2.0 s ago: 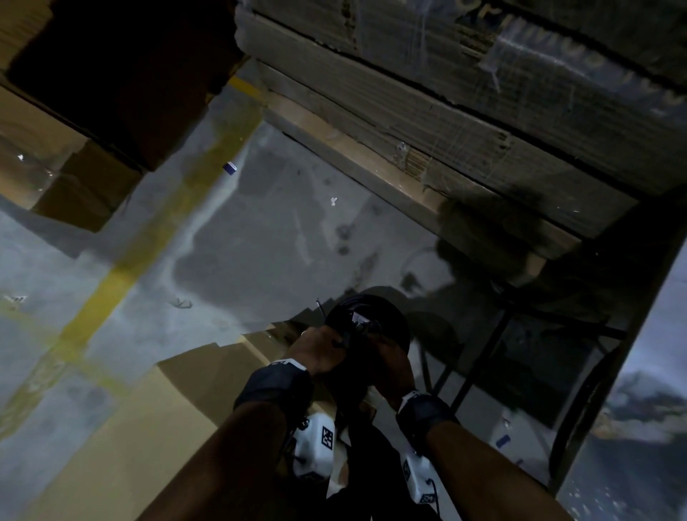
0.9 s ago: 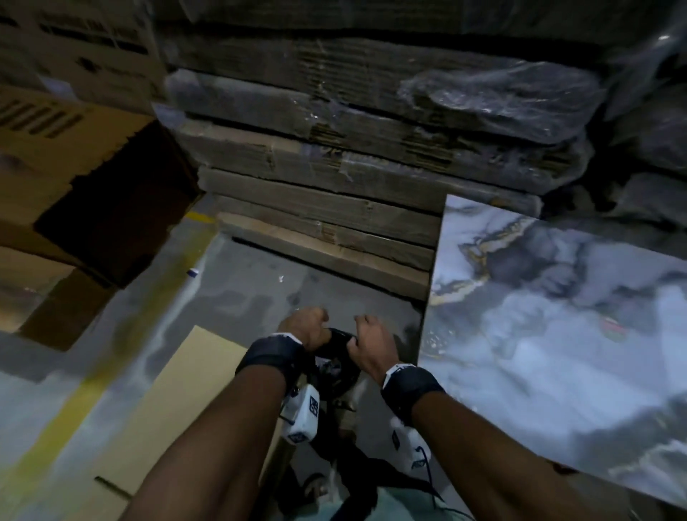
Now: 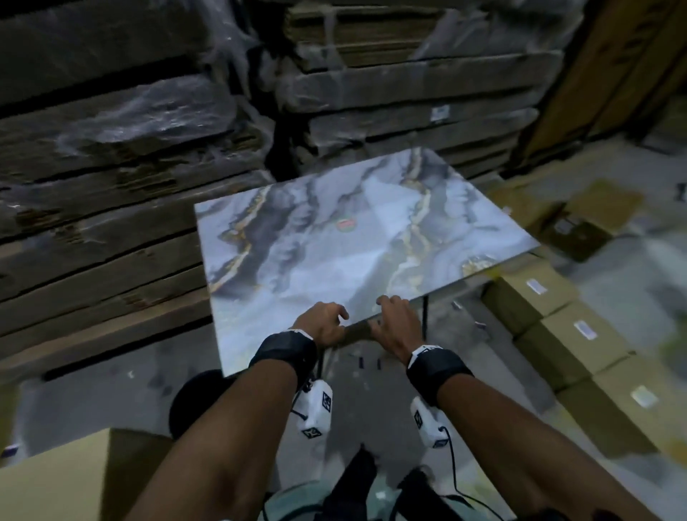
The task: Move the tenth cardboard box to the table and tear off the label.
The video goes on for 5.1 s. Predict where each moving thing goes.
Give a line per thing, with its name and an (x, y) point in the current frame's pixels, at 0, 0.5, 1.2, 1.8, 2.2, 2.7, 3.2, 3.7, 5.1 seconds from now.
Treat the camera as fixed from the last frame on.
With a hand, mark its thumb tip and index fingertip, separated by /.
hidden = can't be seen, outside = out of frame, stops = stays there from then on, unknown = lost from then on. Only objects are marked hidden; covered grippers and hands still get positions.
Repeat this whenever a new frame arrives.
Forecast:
tan cardboard box: (527, 295) (527, 295) (527, 295) (527, 295) (527, 295) (527, 295) (528, 295) (535, 280) (618, 127)
white barcode label: (536, 286) (536, 286) (536, 286) (536, 286) (536, 286) (536, 286) (536, 286) (543, 270) (645, 96)
left hand: (351, 329)/(346, 322) (480, 330)/(480, 329) (562, 288)/(561, 289) (571, 245)/(560, 253) (568, 252)/(562, 254) (543, 270)/(529, 271) (527, 286)/(524, 268) (536, 269)/(528, 252) (629, 94)/(600, 79)
right hand: (377, 321)/(380, 305) (506, 339)/(510, 335) (594, 303)/(599, 310) (594, 267)/(598, 269) (581, 273)/(583, 278) (548, 294)/(549, 299) (538, 289)/(551, 297) (551, 272)/(570, 278) (673, 94)/outside

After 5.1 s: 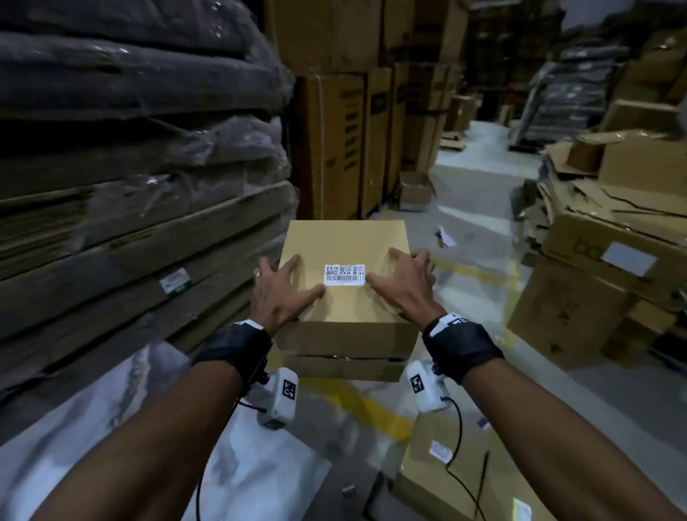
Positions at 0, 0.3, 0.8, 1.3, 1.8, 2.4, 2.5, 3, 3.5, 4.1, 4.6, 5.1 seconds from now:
tan cardboard box: (346, 295) (274, 333) (74, 509) outside outside outside outside outside outside outside outside outside
white barcode label: (345, 275) (269, 308) (27, 488) outside outside outside outside outside outside outside outside outside
left hand: (323, 285)/(296, 259) (239, 328)/(202, 294) outside outside outside outside outside outside outside outside outside outside
right hand: (368, 273)/(393, 258) (301, 305)/(329, 283) (80, 466)/(132, 410) outside outside outside outside outside outside outside outside outside

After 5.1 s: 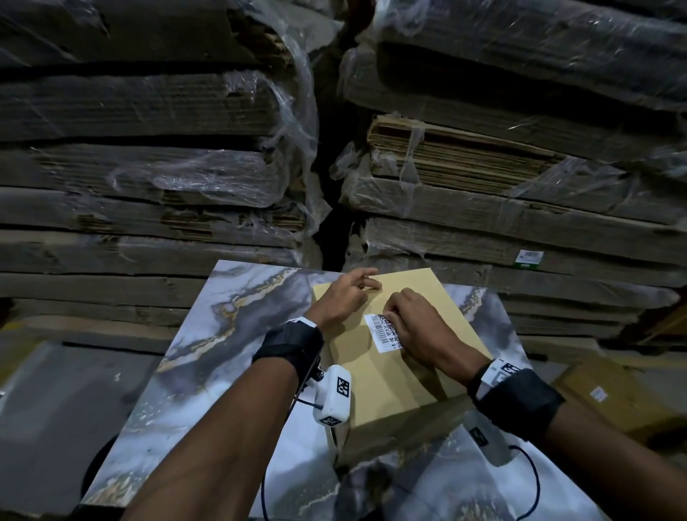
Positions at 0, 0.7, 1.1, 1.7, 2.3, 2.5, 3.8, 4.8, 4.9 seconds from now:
right hand: (387, 313)/(387, 317) (384, 314)/(382, 318) (383, 313)/(383, 317) (384, 313)/(382, 316) (373, 314)/(373, 316) (373, 312)/(375, 316) (375, 317)/(370, 317) (389, 323)/(382, 301) (390, 321)/(384, 308)

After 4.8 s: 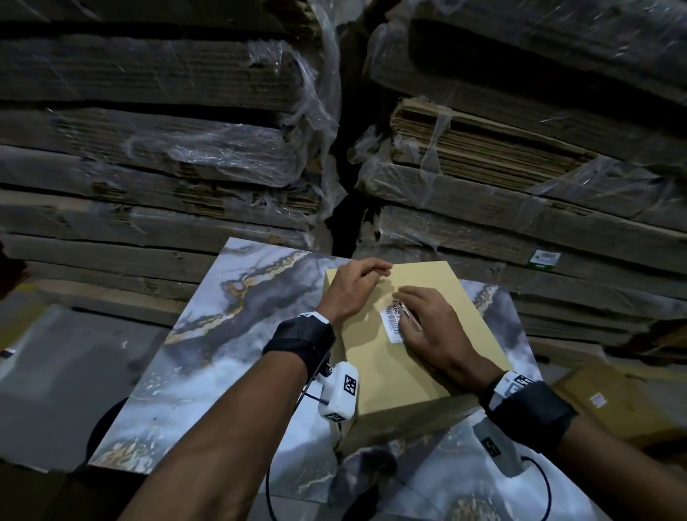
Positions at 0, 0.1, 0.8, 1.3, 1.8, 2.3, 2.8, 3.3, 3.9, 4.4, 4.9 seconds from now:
left hand: (375, 276)/(390, 268) (378, 277)/(392, 271) (381, 283)/(394, 279) (382, 284)/(394, 280) stops
right hand: (403, 313)/(396, 291) (404, 311)/(398, 298) (402, 306)/(404, 311) (402, 322)/(401, 313) (412, 318)/(407, 298) (407, 308)/(409, 317) (419, 284)/(414, 276) (409, 313)/(410, 319) (414, 317)/(411, 324) (423, 293)/(426, 270) (417, 330)/(419, 285)

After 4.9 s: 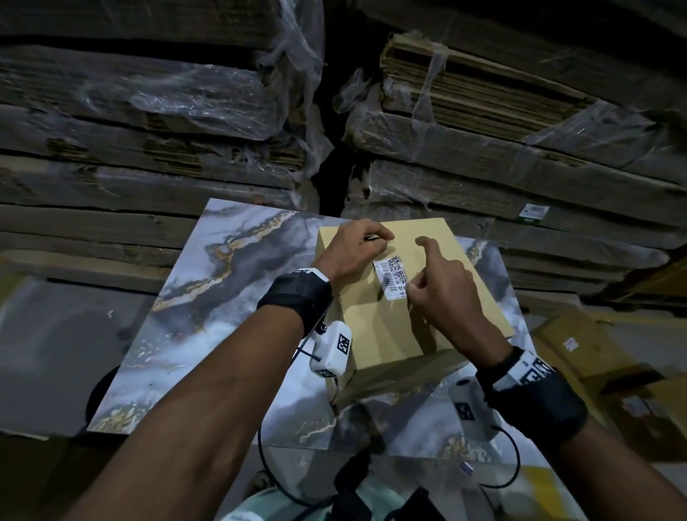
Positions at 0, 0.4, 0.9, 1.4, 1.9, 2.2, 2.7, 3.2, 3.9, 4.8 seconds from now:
left hand: (381, 243)/(391, 241) (382, 244)/(393, 242) (380, 242)/(391, 240) (369, 229)/(386, 224) (374, 229)/(387, 225) (373, 231)/(387, 226) (374, 231)/(387, 227) (374, 230)/(387, 226) (376, 231)/(389, 227) (380, 236)/(391, 233)
right hand: (414, 286)/(415, 241) (414, 291)/(420, 244) (418, 259)/(424, 247) (391, 279)/(367, 260) (387, 271)/(378, 269) (392, 275)/(386, 271) (403, 275)/(395, 268) (411, 282)/(402, 274) (408, 292)/(407, 239) (410, 279)/(417, 242)

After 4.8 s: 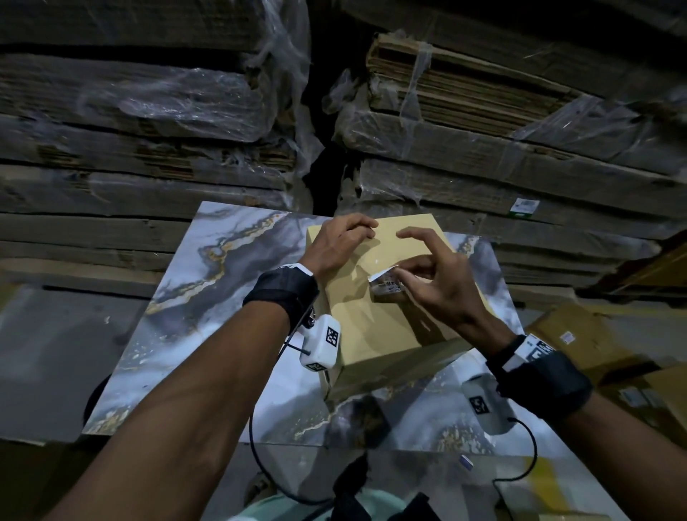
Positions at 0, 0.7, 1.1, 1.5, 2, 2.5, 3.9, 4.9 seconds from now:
white barcode label: (385, 281) (391, 280) (393, 278) (393, 278) (396, 279) (396, 279) (390, 272) (399, 270)
left hand: (366, 231)/(378, 229) (370, 232)/(379, 229) (370, 231)/(379, 229) (370, 233)/(380, 229) (369, 232)/(379, 229) (368, 234)/(380, 230) (370, 239)/(380, 237) (392, 268)/(390, 255)
right hand: (395, 273)/(401, 236) (408, 272)/(420, 237) (410, 264)/(428, 234) (410, 263)/(434, 220) (415, 262)/(440, 221) (413, 262)/(443, 219) (413, 260)/(405, 207) (384, 293)/(397, 303)

